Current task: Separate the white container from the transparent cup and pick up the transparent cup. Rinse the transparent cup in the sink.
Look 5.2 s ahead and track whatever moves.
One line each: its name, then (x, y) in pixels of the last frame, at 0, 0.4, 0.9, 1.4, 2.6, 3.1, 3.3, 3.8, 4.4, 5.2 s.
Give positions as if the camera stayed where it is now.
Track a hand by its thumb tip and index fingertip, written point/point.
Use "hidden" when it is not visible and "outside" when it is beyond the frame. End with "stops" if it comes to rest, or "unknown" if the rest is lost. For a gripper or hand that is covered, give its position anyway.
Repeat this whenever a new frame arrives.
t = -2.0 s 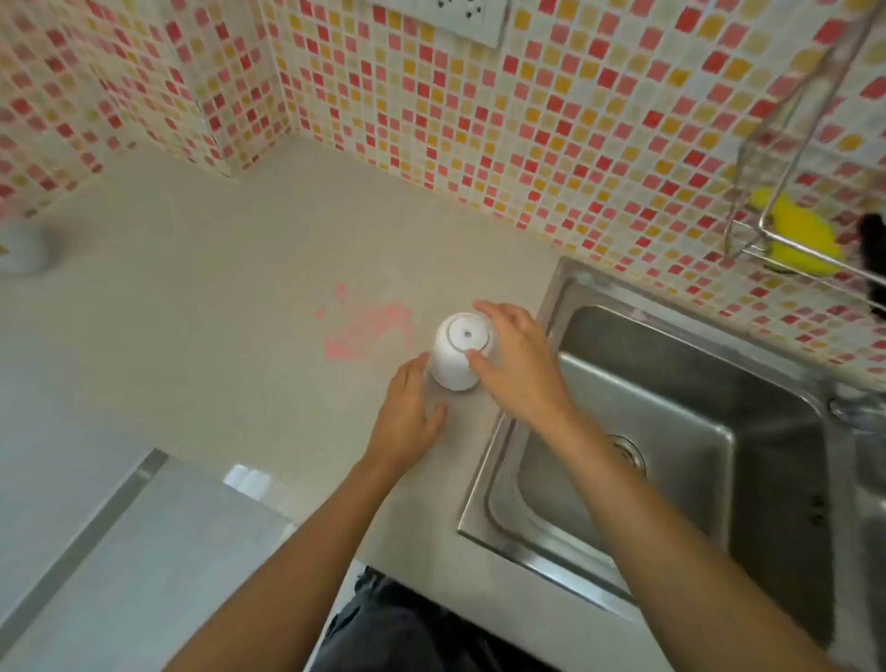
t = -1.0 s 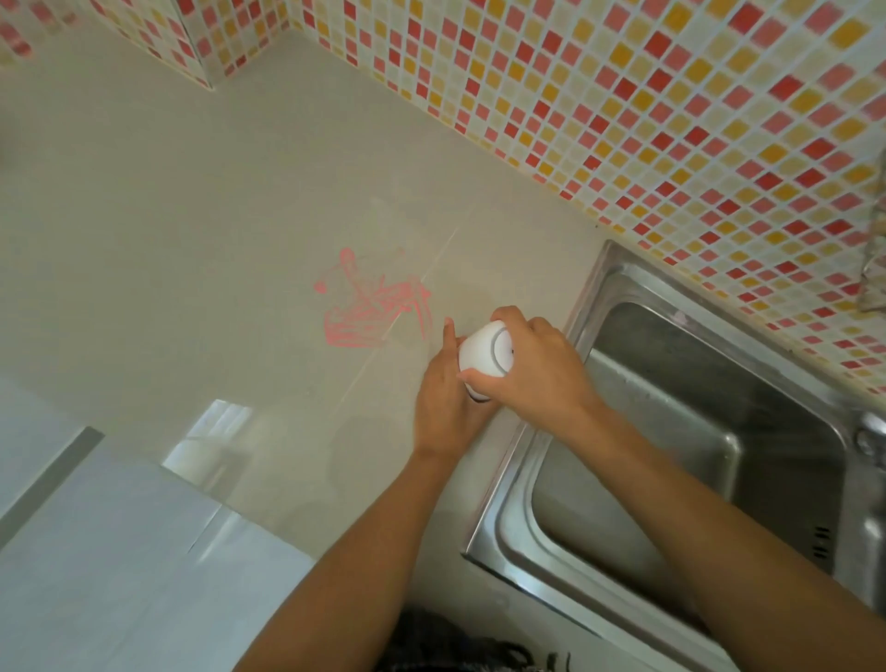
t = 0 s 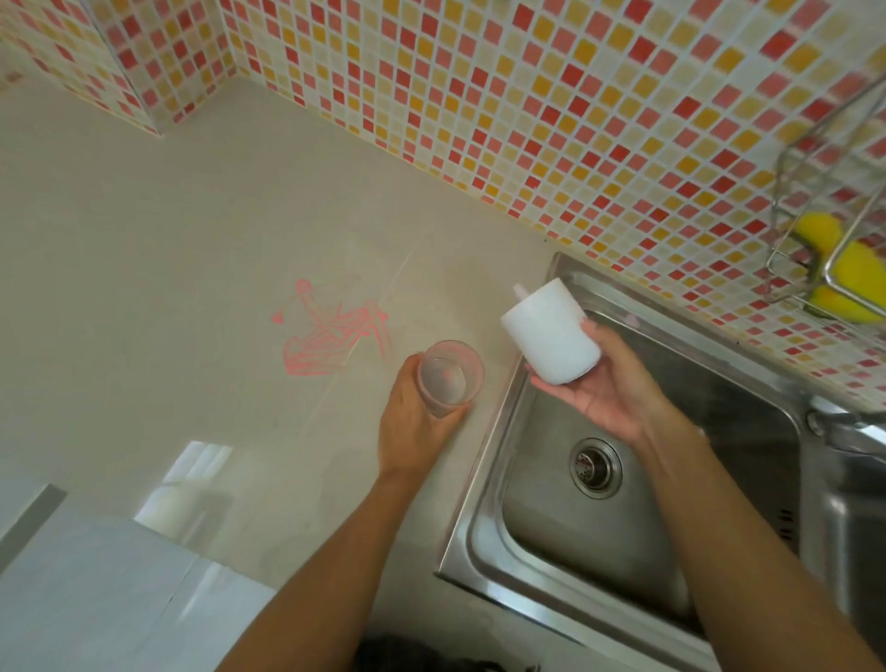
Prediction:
white cylindrical container: (551, 333) (517, 330) (488, 340) stops
transparent cup: (448, 377) (434, 376) (391, 363) (429, 404) (626, 520) (639, 501) (706, 492) outside (884, 492) (876, 487)
small pink-stained stirrer: (521, 292) (522, 282) (487, 338) stops
chrome faucet handle: hidden hidden hidden hidden (867, 453) (867, 453) (867, 453) (858, 440) (849, 438) (848, 437)
left hand: (475, 402)/(419, 353) (472, 401)/(410, 354) (429, 387)/(366, 344) (465, 438)/(409, 376) (580, 534)/(622, 492) (597, 514)/(637, 474) (689, 515)/(696, 465) (878, 536)/(877, 464) outside/(885, 460) (885, 540)/(881, 464)
right hand: (579, 323)/(555, 325) (523, 342)/(518, 332) (460, 372)/(509, 322) (516, 428)/(562, 387) (668, 593)/(688, 554) (675, 587)/(700, 550) (821, 549)/(852, 532) (846, 460)/(838, 447) (833, 456)/(822, 440) outside/(862, 448)

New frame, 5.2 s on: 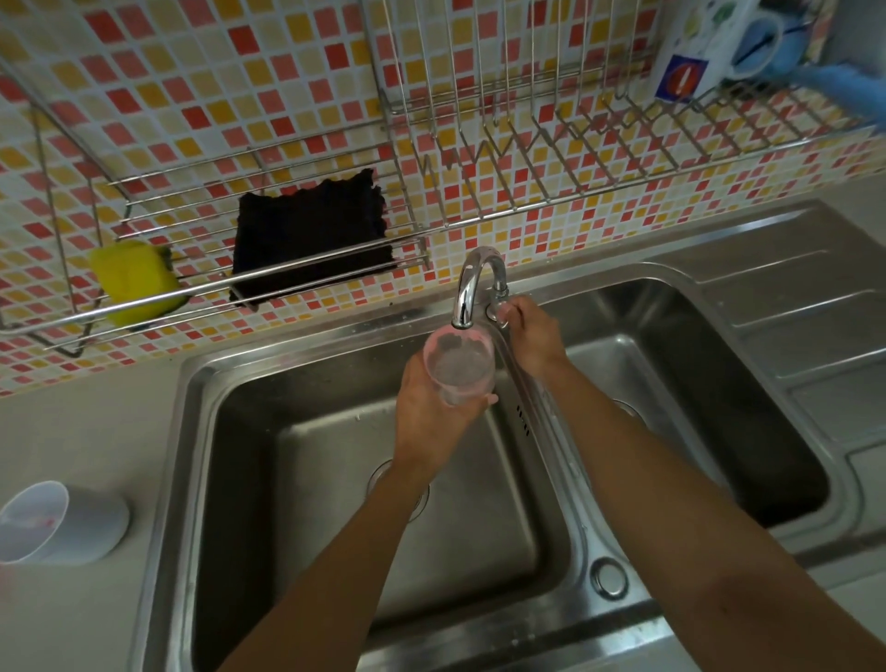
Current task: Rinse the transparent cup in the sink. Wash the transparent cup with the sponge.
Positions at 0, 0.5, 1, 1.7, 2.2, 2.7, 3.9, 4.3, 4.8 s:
transparent cup: (458, 363) (457, 359) (440, 403) (425, 455) (412, 464) (380, 456) (96, 474) (69, 448) (188, 397)
yellow sponge: (137, 283) (137, 283) (137, 283) (137, 283) (137, 283) (137, 283) (97, 263) (82, 419) (212, 468)
left hand: (499, 400)/(448, 340) (497, 393)/(445, 332) (464, 435)/(416, 399) (420, 483)/(399, 431) (379, 474)/(406, 432) (382, 495)/(352, 436) (120, 518)/(47, 446) (90, 488)/(27, 403) (180, 445)/(155, 376)
right hand: (506, 303)/(503, 315) (512, 413)/(535, 374) (541, 455)/(540, 416) (545, 456)/(540, 416) (544, 456)/(541, 415) (545, 460)/(542, 419) (97, 271)/(95, 250) (82, 427)/(20, 387) (201, 463)/(169, 444)

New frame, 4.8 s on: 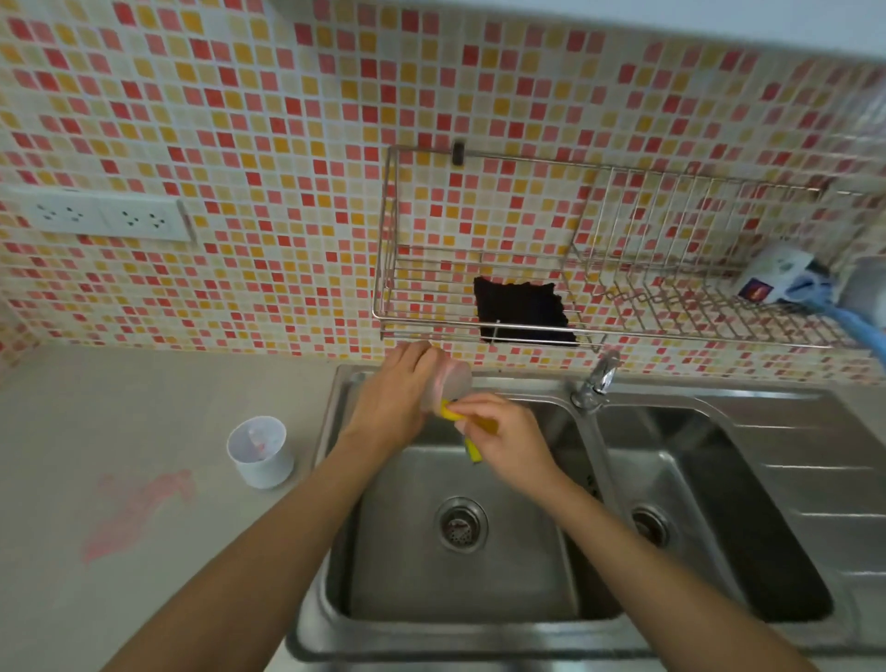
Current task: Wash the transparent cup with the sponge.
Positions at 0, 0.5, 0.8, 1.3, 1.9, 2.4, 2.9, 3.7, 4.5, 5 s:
transparent cup: (447, 384) (449, 398) (438, 387) (426, 393) (431, 389) (434, 391) (434, 378) (432, 402) (436, 386) (436, 393)
yellow sponge: (464, 428) (469, 419) (460, 421) (444, 415) (449, 428) (452, 414) (457, 411) (451, 438) (441, 409) (443, 398)
left hand: (426, 412)/(437, 365) (445, 422)/(450, 366) (436, 404)/(434, 360) (444, 431)/(425, 363) (435, 418)/(440, 360) (440, 423)/(449, 360) (446, 417)/(437, 346) (442, 432)/(447, 372) (444, 418)/(444, 355) (445, 419)/(453, 367)
right hand: (461, 423)/(447, 406) (486, 428)/(465, 419) (465, 438)/(452, 416) (453, 426)/(439, 411) (443, 416)/(428, 405) (459, 434)/(443, 413) (456, 402)/(436, 394) (453, 431)/(435, 420) (463, 422)/(439, 411) (460, 423)/(440, 409)

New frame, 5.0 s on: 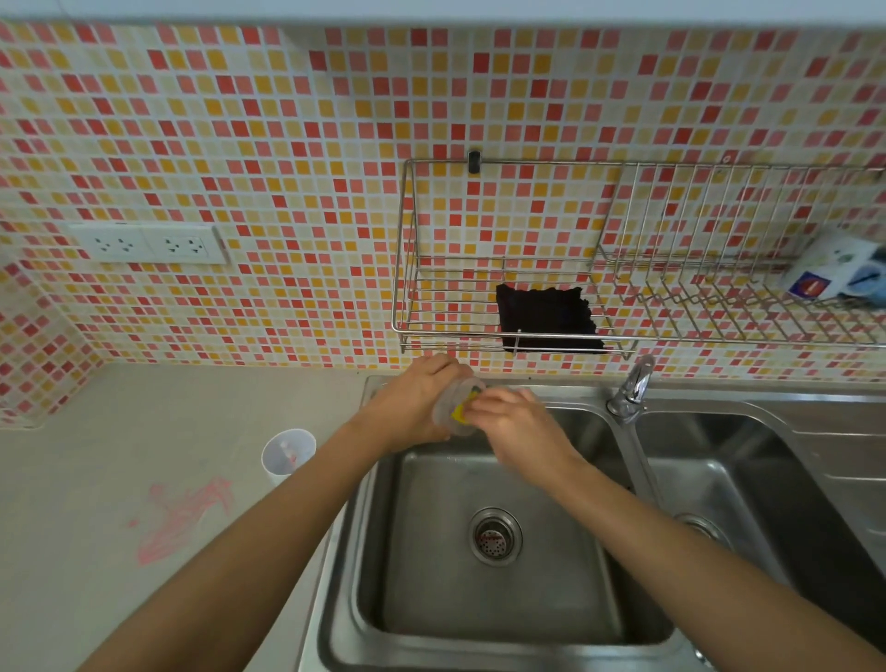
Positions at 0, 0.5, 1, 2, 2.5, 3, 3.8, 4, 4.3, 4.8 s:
transparent cup: (457, 406) (465, 405) (464, 386) (464, 410) (463, 390) (459, 408) (484, 434) (490, 428) (511, 425) (541, 430)
yellow sponge: (465, 410) (476, 403) (479, 396) (473, 409) (474, 401) (472, 407) (495, 433) (507, 436) (529, 435) (548, 436)
left hand: (467, 432)/(473, 379) (476, 431)/(489, 383) (473, 428)/(474, 348) (462, 443)/(481, 375) (479, 439)/(468, 355) (463, 441)/(471, 372) (482, 464)/(494, 396) (491, 459)/(502, 392) (518, 459)/(522, 389) (554, 466)/(551, 403)
right hand: (483, 436)/(462, 421) (490, 444)/(469, 426) (497, 417)/(480, 399) (503, 431)/(475, 420) (497, 427)/(472, 409) (500, 430)/(476, 418) (521, 456)/(492, 441) (531, 460)/(502, 445) (549, 464)/(526, 442) (577, 464)/(546, 451)

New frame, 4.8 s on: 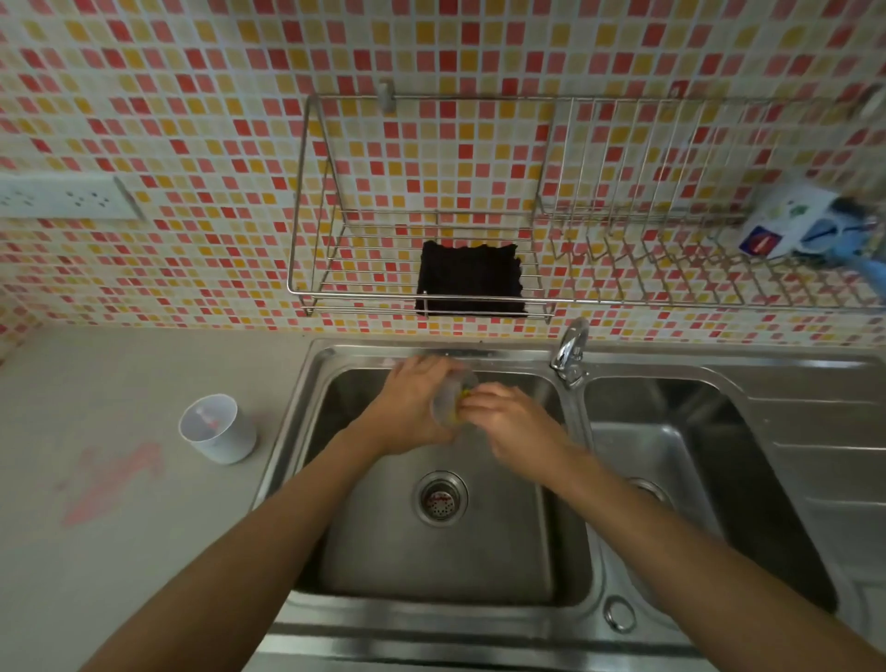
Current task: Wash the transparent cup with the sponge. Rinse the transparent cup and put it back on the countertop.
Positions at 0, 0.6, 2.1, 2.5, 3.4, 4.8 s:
transparent cup: (453, 398) (445, 390) (310, 390) (362, 390) (552, 398) (557, 407)
yellow sponge: (465, 403) (455, 417) (370, 277) (379, 282) stops
left hand: (462, 435)/(466, 369) (447, 428)/(455, 365) (333, 423)/(323, 355) (382, 424)/(379, 367) (558, 432)/(547, 381) (573, 440)/(547, 390)
right hand: (490, 432)/(458, 419) (472, 415)/(452, 406) (367, 262)/(369, 274) (409, 331)/(406, 321) (560, 423)/(547, 382) (559, 424)/(548, 378)

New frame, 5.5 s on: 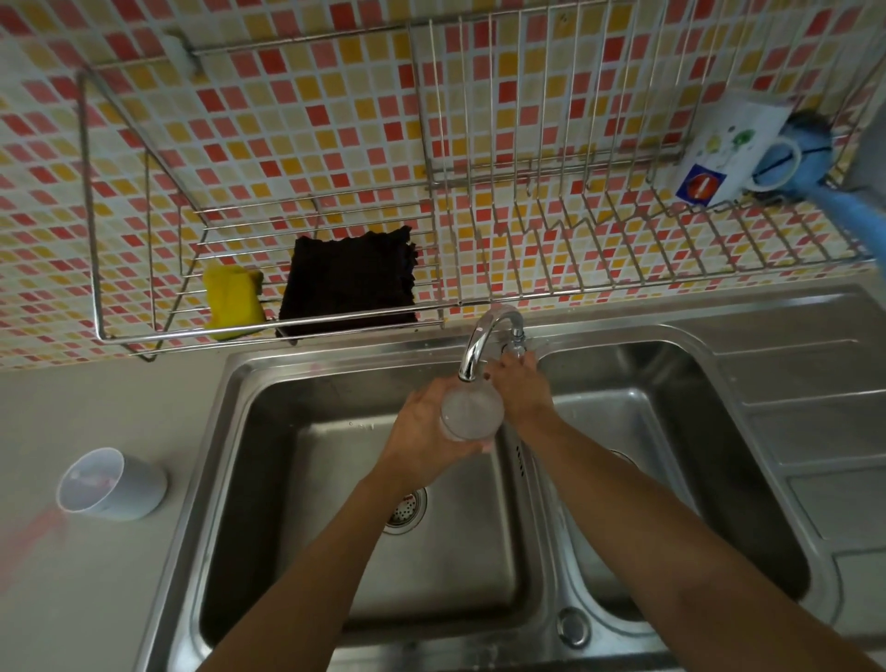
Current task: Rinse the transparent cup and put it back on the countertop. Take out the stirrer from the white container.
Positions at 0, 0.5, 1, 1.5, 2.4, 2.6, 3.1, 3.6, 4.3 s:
transparent cup: (471, 412) (414, 432) (342, 560) (278, 566) (104, 593) (52, 601) (43, 616) stops
small pink-stained stirrer: (90, 481) (90, 481) (90, 481) (90, 481) (90, 481) (90, 481) (90, 481) (91, 488) (74, 470)
left hand: (493, 449)/(464, 385) (441, 464)/(403, 408) (346, 606)/(334, 534) (296, 600)/(325, 562) (131, 612)/(71, 573) (72, 619)/(15, 588) outside (55, 475)/(75, 454) (30, 455)/(45, 442)
right hand: (494, 388)/(489, 364) (519, 389)/(530, 370) (411, 611)/(423, 582) (415, 613)/(426, 609) (331, 614)/(343, 584) (225, 613)/(244, 580) (85, 540)/(127, 472) (65, 519)/(113, 443) (88, 515)/(126, 427)

